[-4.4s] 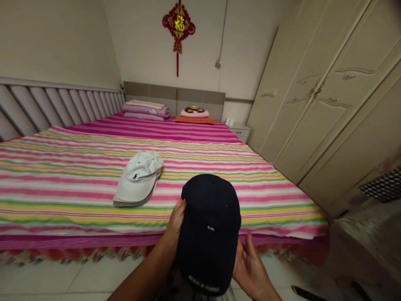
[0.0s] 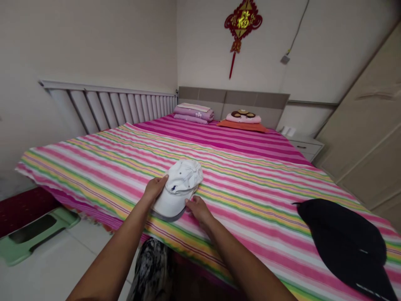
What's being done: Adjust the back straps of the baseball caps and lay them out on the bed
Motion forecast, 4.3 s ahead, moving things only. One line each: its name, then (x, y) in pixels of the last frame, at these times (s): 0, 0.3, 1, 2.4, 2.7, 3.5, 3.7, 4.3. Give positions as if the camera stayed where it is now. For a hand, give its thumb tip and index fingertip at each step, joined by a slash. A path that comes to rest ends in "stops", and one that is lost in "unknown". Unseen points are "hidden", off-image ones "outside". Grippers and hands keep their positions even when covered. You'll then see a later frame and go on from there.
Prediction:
white baseball cap with dark logo: (179, 186) (186, 184) (237, 279) outside outside outside outside outside
left hand: (168, 176)/(166, 184) (179, 173)/(177, 176) (214, 245)/(222, 232) (260, 282)/(262, 266) (262, 274)/(259, 256) (251, 269)/(253, 256) (251, 270)/(252, 256) (248, 274)/(249, 255)
right hand: (184, 199)/(187, 200) (194, 195)/(196, 195) (270, 276)/(255, 271) outside/(280, 289) (268, 278)/(265, 272) (281, 279)/(279, 284) (274, 283)/outside (265, 283)/outside

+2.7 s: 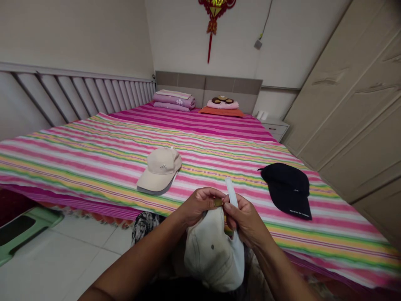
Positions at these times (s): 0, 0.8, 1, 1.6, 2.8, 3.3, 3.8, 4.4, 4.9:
white baseball cap with dark logo: (214, 251) (211, 250) (208, 251) (205, 251) (204, 249) (206, 250) stops
left hand: (221, 202)/(222, 195) (213, 200)/(217, 196) (213, 200)/(216, 196) (212, 204)/(214, 195) (214, 207)/(218, 200) (216, 207)/(221, 196) (215, 206)/(217, 188) (216, 208)/(213, 182) (216, 203)/(212, 183)
right hand: (224, 202)/(224, 204) (231, 200)/(231, 205) (227, 204)/(233, 214) (222, 206)/(229, 216) (217, 203)/(221, 210) (220, 204)/(222, 212) (217, 204)/(220, 211) (217, 203)/(221, 212) (211, 213)/(214, 194)

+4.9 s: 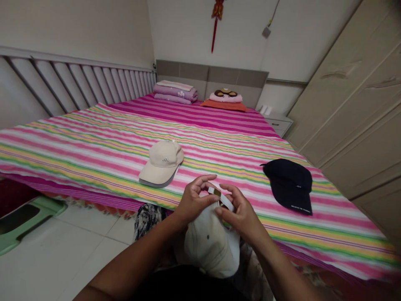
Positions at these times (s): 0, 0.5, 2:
white baseball cap with dark logo: (212, 241) (217, 241) (223, 248)
left hand: (220, 197)/(216, 177) (218, 196)/(214, 196) (218, 198)/(213, 201)
right hand: (215, 207)/(218, 188) (217, 203)/(215, 200) (238, 205)/(241, 214)

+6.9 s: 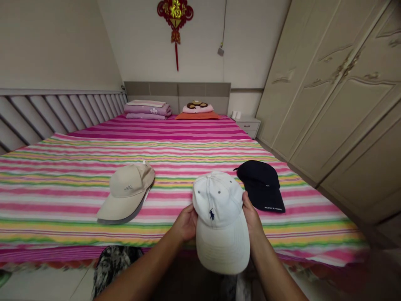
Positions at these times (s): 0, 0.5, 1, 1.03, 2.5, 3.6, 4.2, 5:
white baseball cap with dark logo: (221, 220) (224, 182) stops
beige baseball cap: (127, 191) (127, 191) (127, 191) (127, 191) (127, 191) (129, 189) (149, 182) (182, 251)
left hand: (201, 202)/(210, 201) (211, 174)/(215, 173) (215, 176)/(217, 175) (215, 176)/(217, 175) (159, 206)/(159, 202) (105, 200)/(101, 206) (132, 209)/(137, 193) (145, 239)/(158, 220)
right hand: (241, 189)/(225, 189) (240, 172)/(238, 171) (238, 181)/(237, 181) (238, 181)/(237, 181) (217, 220)/(224, 205) (188, 253)/(182, 244) (187, 207)/(179, 209) (209, 236)/(200, 223)

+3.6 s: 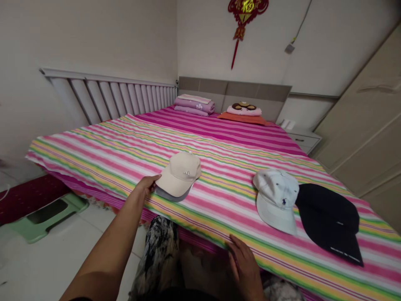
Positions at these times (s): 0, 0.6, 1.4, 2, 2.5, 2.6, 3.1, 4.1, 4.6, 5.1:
beige baseball cap: (180, 172) (206, 173) (239, 250) (239, 267) (240, 268) (241, 269) (240, 273) (239, 268) stops
left hand: (163, 176)/(160, 179) (192, 192)/(196, 179) (211, 224)/(218, 211) (227, 225)/(230, 226) (238, 227)/(243, 229) (239, 226)/(243, 230) (249, 231)/(253, 236) (239, 221)/(240, 215) (242, 224)/(242, 217) (242, 226)/(241, 218)
right hand: (231, 252)/(227, 241) (243, 209)/(229, 208) (281, 251)/(261, 231) (283, 258)/(273, 255) (282, 229)/(273, 232) (277, 229)/(271, 232) (246, 230)/(252, 237) (263, 226)/(266, 240) (258, 229)/(263, 241) (254, 228)/(259, 240)

